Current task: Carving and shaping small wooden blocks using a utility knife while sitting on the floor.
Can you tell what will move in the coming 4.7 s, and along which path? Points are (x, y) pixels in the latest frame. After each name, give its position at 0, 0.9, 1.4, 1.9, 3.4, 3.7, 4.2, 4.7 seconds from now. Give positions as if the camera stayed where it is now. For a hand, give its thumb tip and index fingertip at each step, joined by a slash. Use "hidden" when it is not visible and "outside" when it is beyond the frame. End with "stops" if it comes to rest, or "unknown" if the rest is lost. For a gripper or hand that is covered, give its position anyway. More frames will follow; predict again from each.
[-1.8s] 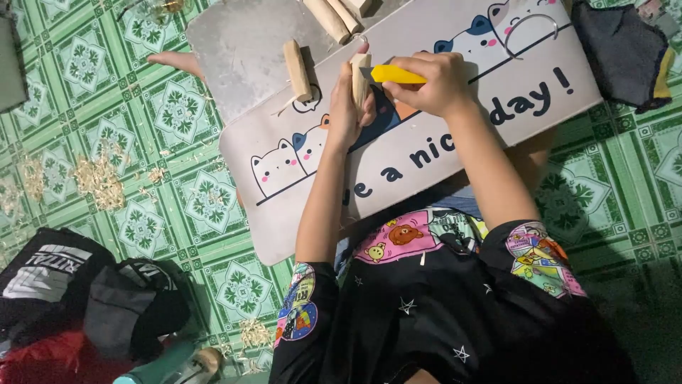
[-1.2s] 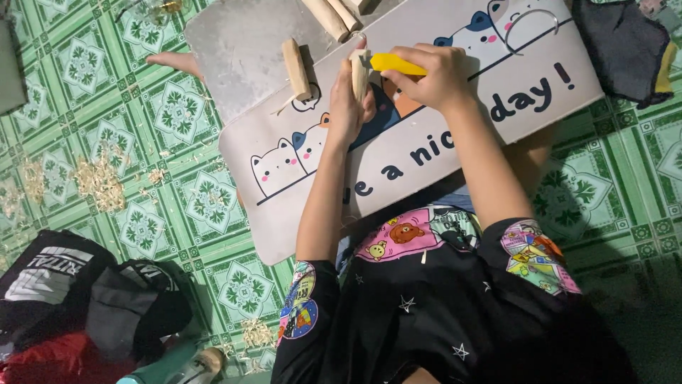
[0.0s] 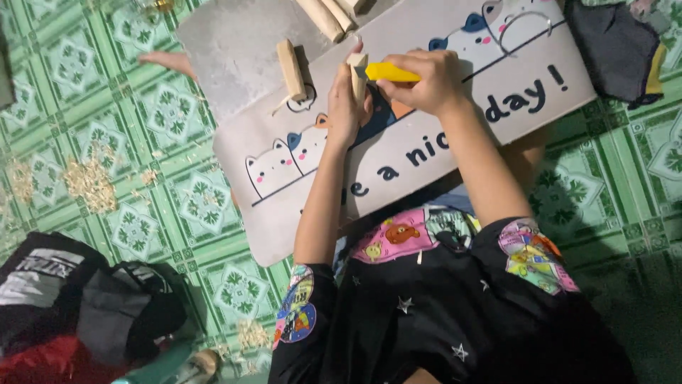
yellow utility knife: (389, 73) (408, 32) (384, 74) (383, 69) (384, 70) (375, 83) (385, 69) (413, 29)
pale carved wooden block: (358, 79) (364, 80) (352, 75) (352, 76) (345, 88) (331, 98) (357, 86) (325, 124)
left hand: (342, 70)/(361, 41) (367, 91)/(364, 47) (338, 62)/(362, 41) (337, 64)/(365, 43) (332, 72)/(361, 65) (325, 79)/(341, 102) (339, 79)/(366, 89) (320, 101)/(352, 110)
right hand: (376, 83)/(385, 63) (396, 39)/(405, 22) (372, 85)/(382, 63) (371, 80)/(382, 56) (372, 81)/(380, 59) (366, 95)/(371, 70) (374, 78)/(379, 59) (404, 35)/(400, 28)

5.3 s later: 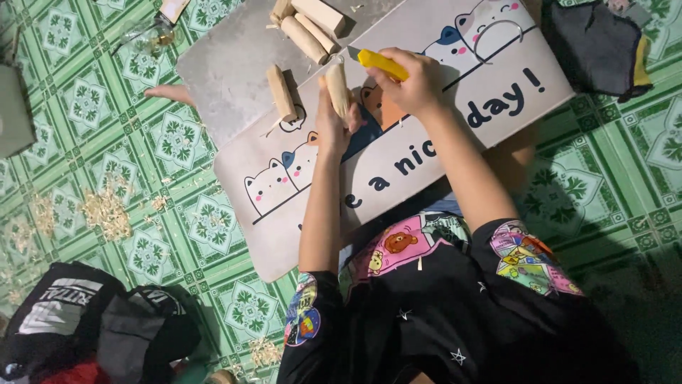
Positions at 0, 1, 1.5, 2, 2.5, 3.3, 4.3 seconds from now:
yellow utility knife: (380, 64) (369, 86) (369, 82) (373, 73) (369, 73) (359, 85) (384, 35)
left hand: (323, 83)/(357, 100) (321, 82)/(359, 111) (323, 81)/(351, 90) (347, 108)/(335, 80) (318, 91)/(346, 95) (316, 84)/(342, 65) (328, 91)/(354, 81)
right hand: (369, 73)/(375, 61) (357, 100)/(366, 77) (357, 94)/(366, 69) (360, 82)/(364, 63) (359, 83)/(362, 73) (347, 95)/(359, 74) (375, 35)/(379, 36)

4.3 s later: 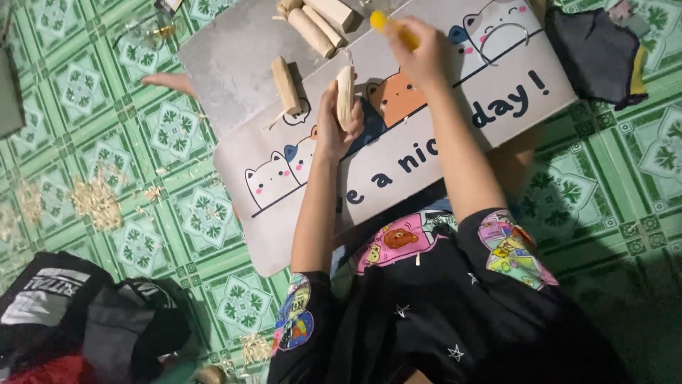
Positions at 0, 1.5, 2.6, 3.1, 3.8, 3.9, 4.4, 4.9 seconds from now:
yellow utility knife: (393, 29) (370, 73) (363, 92) (361, 88) (364, 82) (364, 81) (367, 75) (363, 79)
pale carved wooden block: (344, 94) (340, 90) (333, 89) (331, 85) (336, 88) stops
left hand: (334, 83)/(360, 75) (324, 78)/(354, 66) (322, 79)/(345, 61) (316, 76)/(352, 74) (319, 82)/(350, 67) (319, 81)/(351, 69) (319, 81)/(348, 102) (319, 79)/(346, 113)
right hand: (385, 28)/(388, 30) (355, 85)/(386, 72) (349, 103)/(370, 87) (349, 100)/(372, 84) (351, 95)/(379, 78) (351, 95)/(381, 78) (351, 89)/(380, 74) (351, 92)/(363, 70)

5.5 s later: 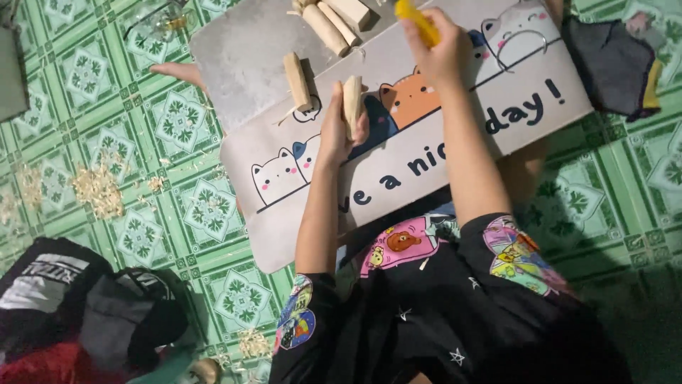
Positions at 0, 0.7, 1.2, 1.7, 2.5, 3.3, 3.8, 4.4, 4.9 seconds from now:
yellow utility knife: (417, 21) (368, 101) (373, 85) (370, 94) (379, 85) (376, 81) (401, 43) (377, 84) (371, 86)
pale carved wooden block: (352, 105) (341, 92) (344, 92) (342, 89) (344, 93) (347, 92) (353, 98) (344, 93) (341, 89)
left hand: (336, 83)/(371, 91) (327, 85)/(356, 72) (327, 83)/(359, 69) (327, 83)/(355, 66) (328, 82)/(364, 77) (330, 81)/(363, 68) (337, 83)/(372, 73) (328, 82)/(358, 67) (327, 81)/(352, 114)
right hand: (404, 24)/(412, 27) (359, 112)/(367, 92) (360, 96)/(370, 79) (358, 104)/(370, 84) (369, 95)/(376, 79) (364, 92)/(374, 72) (389, 48)/(400, 40) (366, 95)/(372, 77) (358, 99)/(368, 76)

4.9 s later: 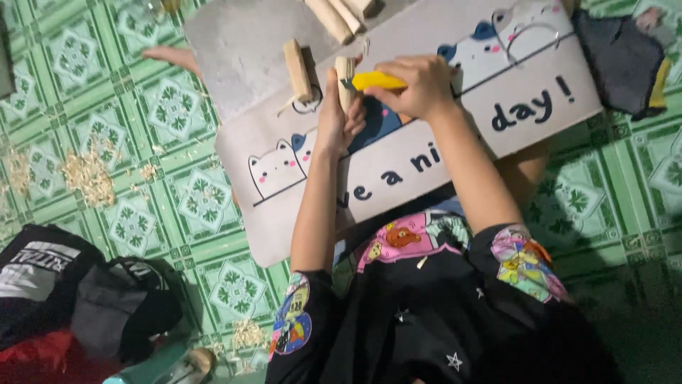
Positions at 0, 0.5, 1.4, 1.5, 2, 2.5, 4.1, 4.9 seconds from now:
yellow utility knife: (376, 81) (443, 16) (378, 87) (378, 86) (379, 83) (381, 80) hidden (393, 80)
pale carved wooden block: (345, 83) (361, 98) (346, 83) (347, 83) (347, 83) (348, 83) (367, 112) (340, 94)
left hand: (331, 74)/(355, 110) (348, 79)/(381, 75) (332, 70)/(367, 59) (332, 73)/(365, 57) (329, 73)/(369, 61) (332, 74)/(371, 63) (348, 88)/(368, 126) (328, 79)/(360, 74)
right hand: (362, 94)/(373, 69) (426, 9)/(426, 1) (368, 97)/(375, 78) (367, 95)/(375, 77) (365, 95)/(378, 73) (368, 93)/(381, 70) (480, 25)/(469, 9) (384, 79)/(393, 84)

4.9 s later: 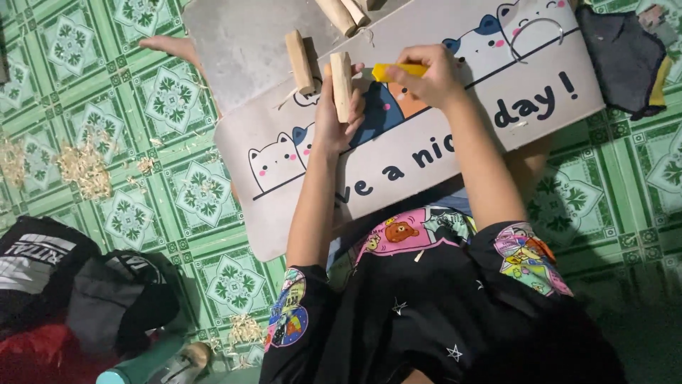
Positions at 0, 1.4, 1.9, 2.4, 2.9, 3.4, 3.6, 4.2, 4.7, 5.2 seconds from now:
yellow utility knife: (396, 71) (419, 33) (392, 54) (414, 97) (418, 108) (337, 88) (350, 89) (381, 98) (420, 105) (438, 96)
pale carved wooden block: (341, 85) (354, 86) (355, 92) (339, 93) (339, 93) (329, 95) (338, 91) (361, 104) (399, 89) (413, 83)
left hand: (330, 70)/(362, 66) (341, 74)/(375, 71) (353, 113)/(339, 84) (196, 152)/(212, 154) (184, 159)/(214, 154) (171, 212)/(172, 207) (192, 243)/(177, 239) (232, 246)/(205, 229) (200, 215)/(198, 199) (212, 189)/(214, 176)
right hand: (387, 70)/(395, 76) (406, 38)/(413, 39) (379, 62)/(398, 57) (399, 118)/(422, 92) (419, 112)/(425, 98) (356, 95)/(329, 64) (366, 92)/(342, 65) (388, 108)/(374, 82) (417, 108)/(423, 86) (431, 104)/(437, 79)

